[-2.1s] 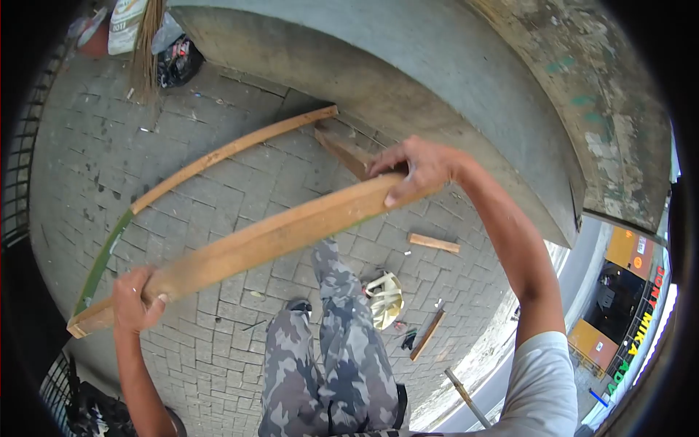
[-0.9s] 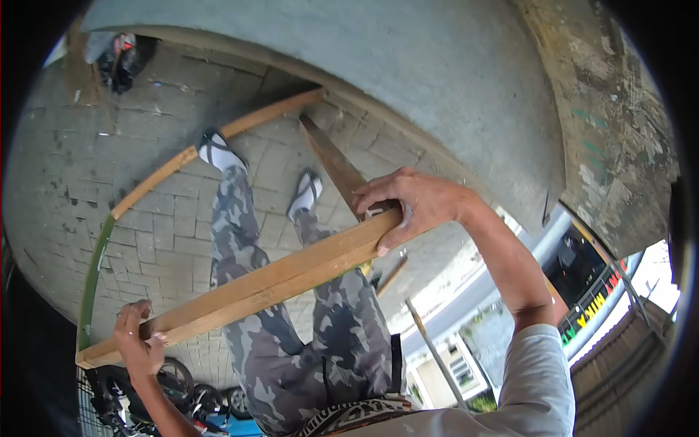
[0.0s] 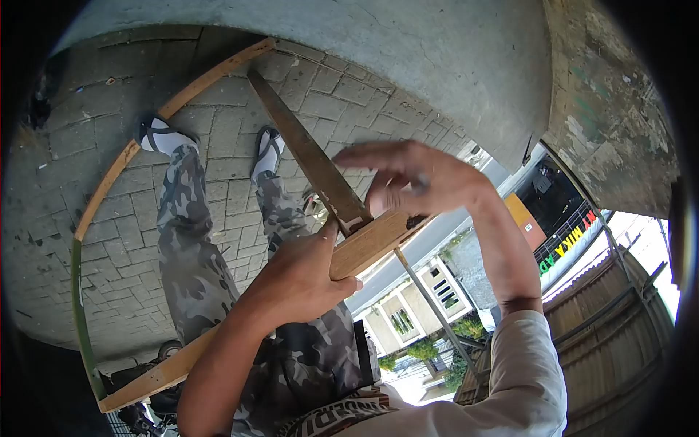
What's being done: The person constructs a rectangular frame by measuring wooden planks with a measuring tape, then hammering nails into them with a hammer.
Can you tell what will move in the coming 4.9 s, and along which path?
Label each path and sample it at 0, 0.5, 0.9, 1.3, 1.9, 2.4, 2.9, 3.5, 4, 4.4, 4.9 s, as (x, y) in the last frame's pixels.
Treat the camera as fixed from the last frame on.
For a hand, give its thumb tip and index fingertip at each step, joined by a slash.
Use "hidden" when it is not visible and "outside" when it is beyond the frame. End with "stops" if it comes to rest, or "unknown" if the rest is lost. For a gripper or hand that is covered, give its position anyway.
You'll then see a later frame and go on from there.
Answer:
three-sided wooden frame with green edges: (208, 347) (218, 343) (223, 351) (214, 360) (212, 362) (222, 366) (214, 364) (203, 364) (200, 366) (199, 370) (193, 375)
brown wooden cross plank: (311, 158) (319, 156) (307, 144) (296, 143) (279, 130) (296, 146) (297, 139) (299, 141) (299, 137) (307, 145) (306, 145)
left hand: (357, 288)/(332, 233) (355, 282)/(338, 219) (360, 299)/(350, 233) (358, 307)/(351, 239) (356, 311)/(338, 258) (356, 324)/(334, 277) (355, 317)/(335, 260) (353, 317)/(332, 261) (352, 317)/(330, 260) (356, 316)/(335, 260) (358, 316)/(334, 260)
right hand: (367, 207)/(346, 166) (331, 174)/(333, 189) (326, 179)/(338, 187) (321, 179)/(339, 184) (292, 149)/(322, 157) (287, 168)/(321, 182) (292, 171)/(326, 184) (297, 174)/(326, 190) (300, 169)/(327, 184) (328, 135)/(346, 156) (349, 207)/(346, 151)

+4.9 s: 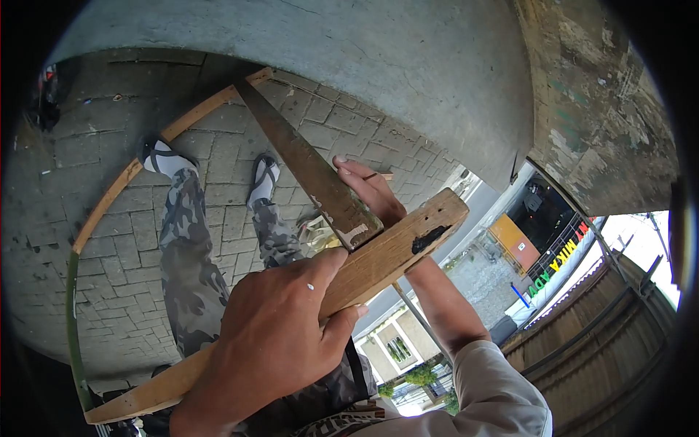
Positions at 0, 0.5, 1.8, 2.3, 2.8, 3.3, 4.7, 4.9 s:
right hand: (343, 221)/(340, 170) (317, 226)/(348, 174) (315, 211)/(340, 167) (318, 214)/(342, 173) (314, 218)/(345, 176) (313, 216)/(343, 176) (316, 215)/(337, 174) (320, 215)/(339, 175)

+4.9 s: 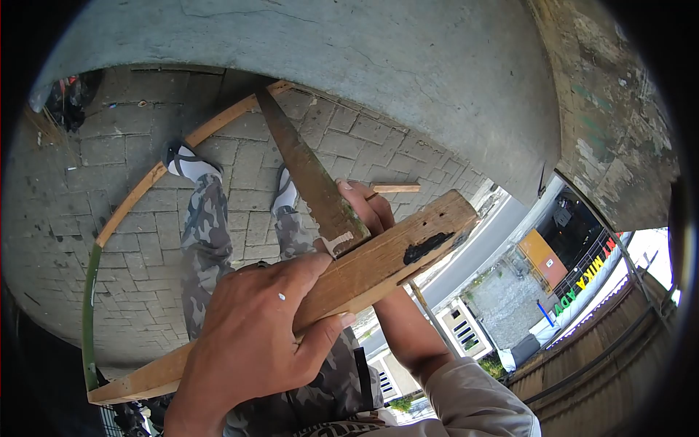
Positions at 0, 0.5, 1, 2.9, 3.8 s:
three-sided wooden frame with green edges: (180, 363) (187, 417) (262, 384) hidden (199, 425)
brown wooden cross plank: (308, 173) (286, 169) stops
right hand: (322, 226)/(337, 186) (371, 253)/(385, 207) (383, 272)/(375, 239) unknown

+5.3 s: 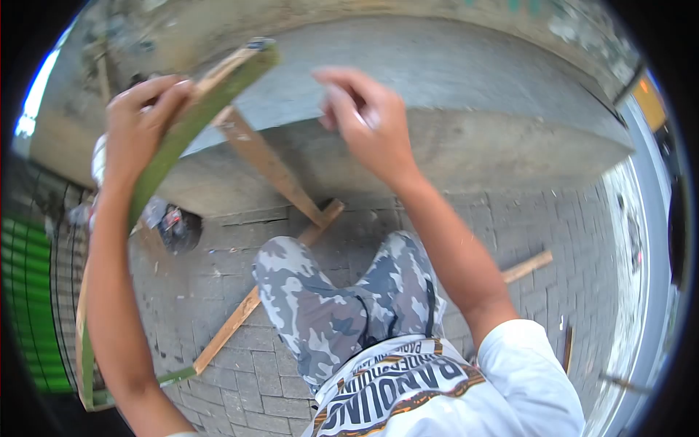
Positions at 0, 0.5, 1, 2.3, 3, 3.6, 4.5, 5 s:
three-sided wooden frame with green edges: (153, 180) (284, 339) (150, 171) (87, 256) (91, 246) (93, 249) (111, 223) (114, 226)
claw hammer with red band: hidden (471, 371) (474, 371) hidden (130, 19) hidden (123, 44) outside
metal nail: hidden hidden hidden (168, 82) (171, 81) (175, 87) (211, 91) (211, 91)
left hand: (179, 88)/(178, 87) (194, 76)/(179, 89) (177, 87)/(176, 84) (159, 99)/(160, 94) (159, 101)/(159, 94) (158, 102)/(164, 92) (176, 93)/(181, 121) (177, 100)/(184, 134)
right hand: (337, 103)/(325, 93) (460, 373)/(462, 374) (468, 366)/(473, 371) (106, 9)/outside (90, 30)/(135, 2) (184, 64)/(207, 49) (196, 74)/(217, 64) (187, 30)/(213, 22)

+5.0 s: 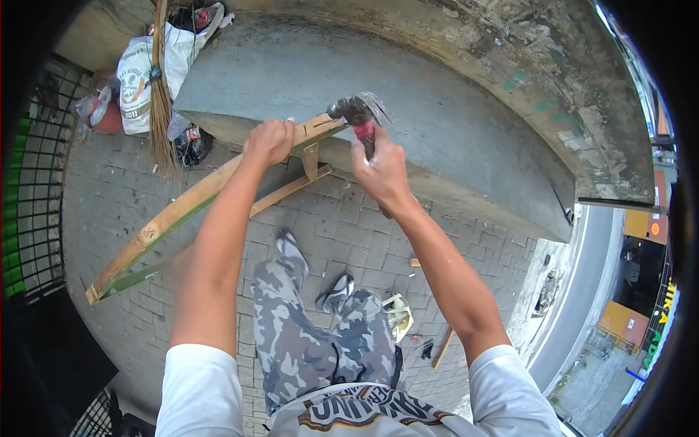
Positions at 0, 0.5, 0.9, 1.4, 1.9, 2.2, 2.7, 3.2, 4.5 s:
three-sided wooden frame with green edges: (208, 188) (204, 182) (203, 184) (207, 182) (215, 180) (219, 175) (219, 180) (221, 184) (229, 177)
claw hammer with red band: (365, 131) (328, 111) (326, 121) (335, 117) (339, 123) (352, 134) (338, 141) (346, 129) (364, 168)
left hand: (291, 118)/(280, 136) (289, 110)/(283, 129) (289, 106)/(284, 124) (295, 109)/(289, 128) (298, 108)/(293, 126) (298, 107)/(293, 127) (300, 111)/(294, 128) (306, 111)/(299, 132) (305, 116)/(299, 132)
right hand: (352, 140)/(364, 138) (332, 127)/(340, 111) (325, 128)/(328, 114) (329, 124)/(335, 111) (335, 133)/(339, 127) (336, 138)/(339, 130) (340, 145)/(346, 142) (343, 138)/(349, 137) (355, 172)/(355, 159)

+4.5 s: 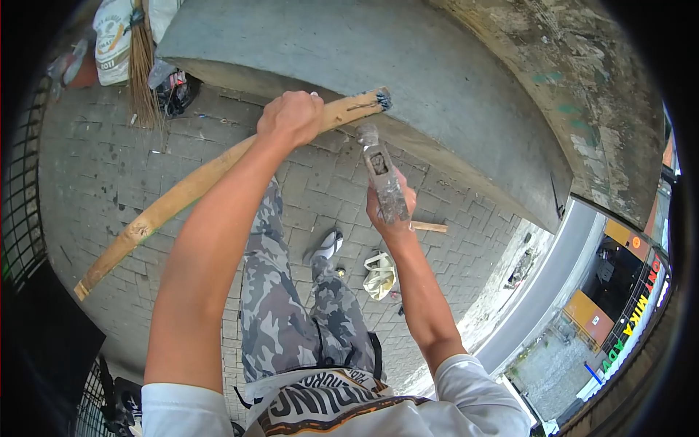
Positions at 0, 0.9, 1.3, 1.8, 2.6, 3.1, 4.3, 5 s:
three-sided wooden frame with green edges: (213, 172) (214, 175) (207, 179) (208, 180) (214, 176) (212, 177) (226, 182) (233, 173)
brown wooden cross plank: (290, 141) (290, 141) (290, 141) (290, 141) (290, 141) (290, 141) (290, 141) (325, 96)
claw hammer with red band: (383, 180) (380, 183) (421, 185) (400, 181) (456, 197) (408, 188) (366, 180) (369, 175)
left hand: (315, 96)/(304, 112) (317, 97)/(304, 115) (313, 100)/(307, 115) (316, 101)/(306, 116) (316, 100)/(304, 117) (313, 101)/(302, 118) (352, 153)/(346, 151) (351, 150)/(349, 131)
right hand: (371, 181)/(374, 168) (373, 188)/(378, 173) (368, 184)/(374, 160) (370, 179)/(372, 169) (379, 181)/(381, 174) (363, 176)/(370, 170) (388, 147)/(378, 155) (387, 141)/(378, 149)

